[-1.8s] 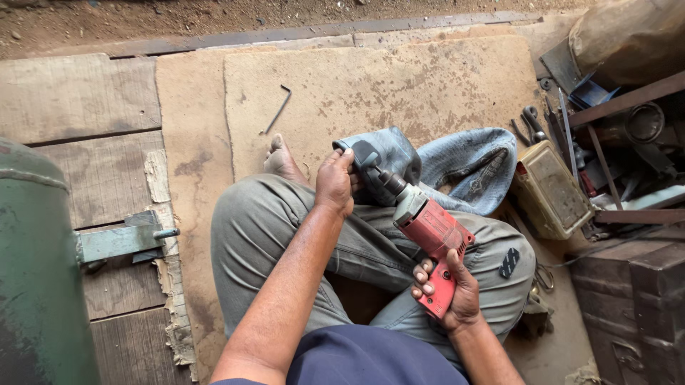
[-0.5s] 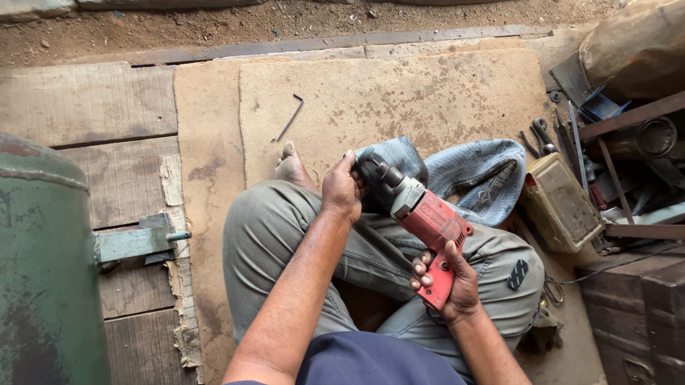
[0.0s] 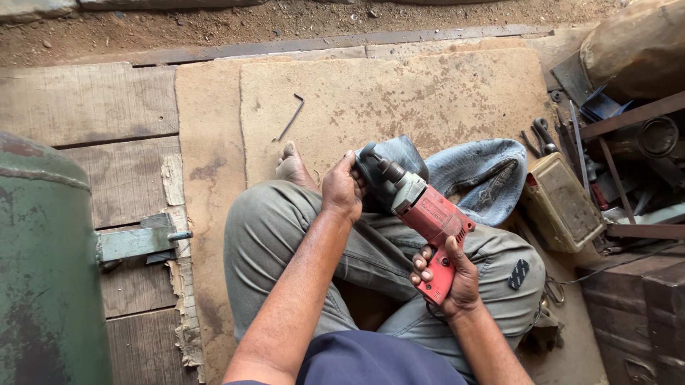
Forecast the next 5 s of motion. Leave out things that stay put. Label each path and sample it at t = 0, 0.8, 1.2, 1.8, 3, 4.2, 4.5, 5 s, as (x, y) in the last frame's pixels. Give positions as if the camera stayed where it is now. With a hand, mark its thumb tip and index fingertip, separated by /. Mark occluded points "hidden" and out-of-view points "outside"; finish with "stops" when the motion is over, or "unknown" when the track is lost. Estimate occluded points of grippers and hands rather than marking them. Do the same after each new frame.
red electric drill: (432, 215) (441, 221) (444, 221) (446, 225) (444, 232) (448, 240) stops
right hand: (456, 239)/(429, 252) (465, 244)/(437, 260) (467, 243)/(438, 259) (471, 248)/(442, 262) (469, 256)/(442, 270) (472, 266)/(447, 279) stops

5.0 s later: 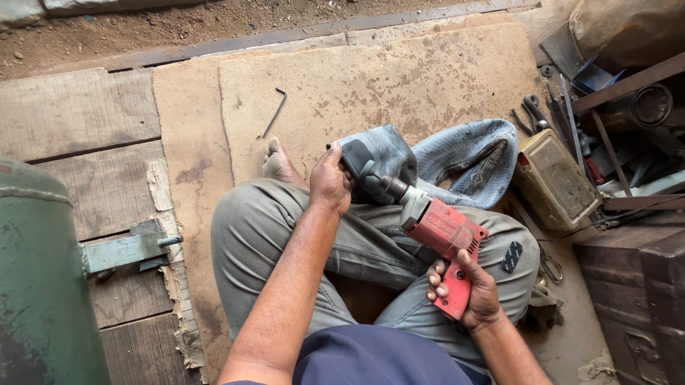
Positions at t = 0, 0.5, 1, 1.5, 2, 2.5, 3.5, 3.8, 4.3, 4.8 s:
red electric drill: (440, 227) (438, 227) (445, 225) (442, 222) (443, 225) (424, 210) (438, 220) (428, 215) stops
right hand: (466, 251)/(441, 267) (467, 250)/(442, 266) (471, 246)/(445, 262) (467, 245)/(441, 260) (469, 249)/(443, 265) (449, 233)/(426, 249) (462, 243)/(438, 258) (451, 240)/(430, 252) (449, 243)/(427, 257) (447, 235)/(424, 251)

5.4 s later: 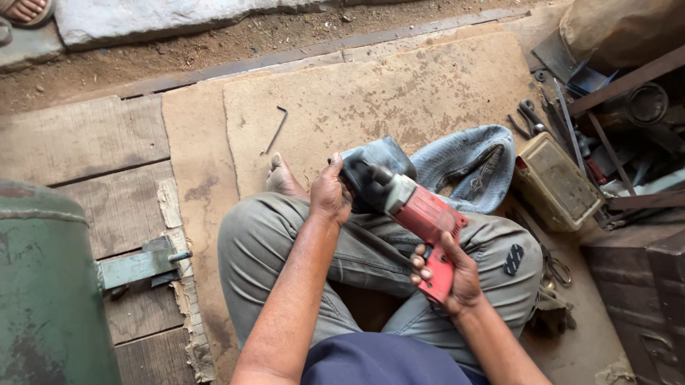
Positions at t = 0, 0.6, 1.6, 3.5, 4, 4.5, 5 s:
red electric drill: (424, 214) (421, 218) (440, 237) hidden hidden outside outside
yellowish plastic box with hinged lid: (558, 183) (558, 183) (558, 183) (558, 183) (558, 183) (585, 167) (567, 174)
left hand: (334, 157)/(353, 157) (337, 157)/(353, 159) (335, 155)/(351, 159) (332, 130)/(365, 137) (330, 138)/(356, 147) (340, 129)/(366, 138) (335, 141)/(342, 149)
right hand: (451, 235)/(425, 245) (449, 238)/(423, 252) (468, 259)/(444, 274) unknown

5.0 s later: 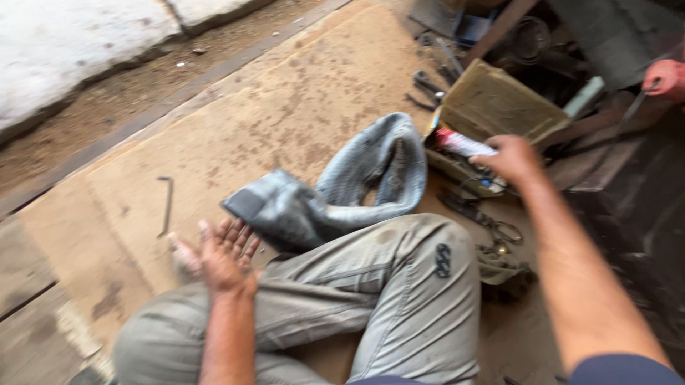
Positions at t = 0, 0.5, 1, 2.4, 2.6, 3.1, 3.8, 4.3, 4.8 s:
grey rubber inner tube: (334, 195) (334, 195) (334, 195) (334, 195) (334, 195) (334, 195) (321, 198) (316, 236) (315, 234)
silver and red glue tube: (463, 144) (309, 216) (280, 281) (286, 271) (286, 268) (289, 267) (308, 255) (257, 267) (232, 271)
left hand: (205, 225)/(229, 218) (237, 256)/(239, 251) (237, 313)/(236, 306) (234, 293)/(236, 299) (236, 283)/(238, 301) (242, 273)/(253, 294) (200, 231)/(217, 226) (185, 281)/(202, 272) (187, 272)/(203, 265)
right hand: (474, 161)/(487, 146) (326, 240)/(314, 225) (305, 256)/(288, 259) (321, 245)/(311, 249) (321, 246)/(311, 249) (321, 245)/(311, 249) (337, 236)/(325, 239) (283, 241)/(282, 239) (252, 242)/(255, 241)

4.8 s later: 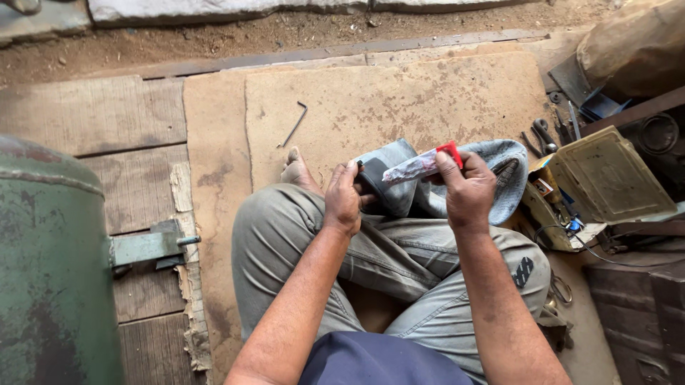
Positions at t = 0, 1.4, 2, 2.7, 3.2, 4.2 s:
grey rubber inner tube: (430, 195) (432, 193) (434, 192) (431, 192) (432, 193) (444, 176)
silver and red glue tube: (421, 166) (420, 157) (419, 160) (422, 157) (426, 161) (416, 182)
left hand: (350, 163)/(360, 165) (353, 164)/(363, 165) (355, 164)/(364, 165) (352, 163)/(362, 165) (352, 165)/(363, 165) (371, 169)/(374, 173)
right hand: (440, 154)/(437, 156) (440, 146)/(437, 148) (443, 146)/(439, 149) (443, 145)/(441, 147) (444, 148)/(441, 153) (442, 187)/(431, 184)

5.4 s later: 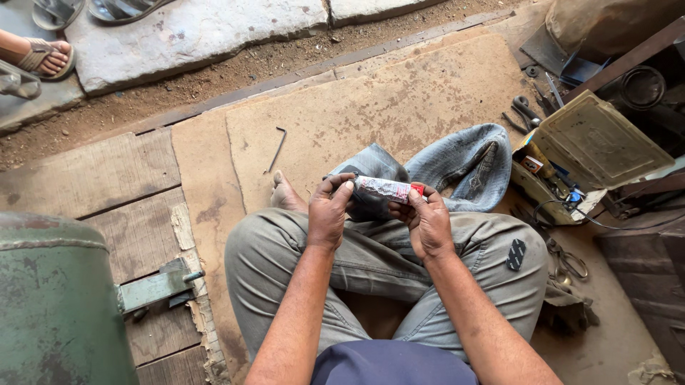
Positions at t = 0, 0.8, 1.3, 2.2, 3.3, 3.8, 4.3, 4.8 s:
grey rubber inner tube: (420, 171) (419, 170) (416, 169) (408, 199) (425, 160) (436, 160) stops
silver and red glue tube: (387, 189) (390, 191) (394, 183) (405, 172) (383, 170) (390, 164) (372, 162) (378, 169)
left hand: (350, 184)/(352, 177) (353, 183)/(354, 176) (347, 182)/(341, 169) (332, 181)/(347, 174) stops
right hand: (415, 191)/(412, 185) (417, 193)/(413, 187) (423, 186)/(413, 183) (383, 184)/(385, 170) (362, 187)/(367, 175) (369, 180)/(375, 173) (353, 175)/(359, 167) (361, 182)/(368, 175)

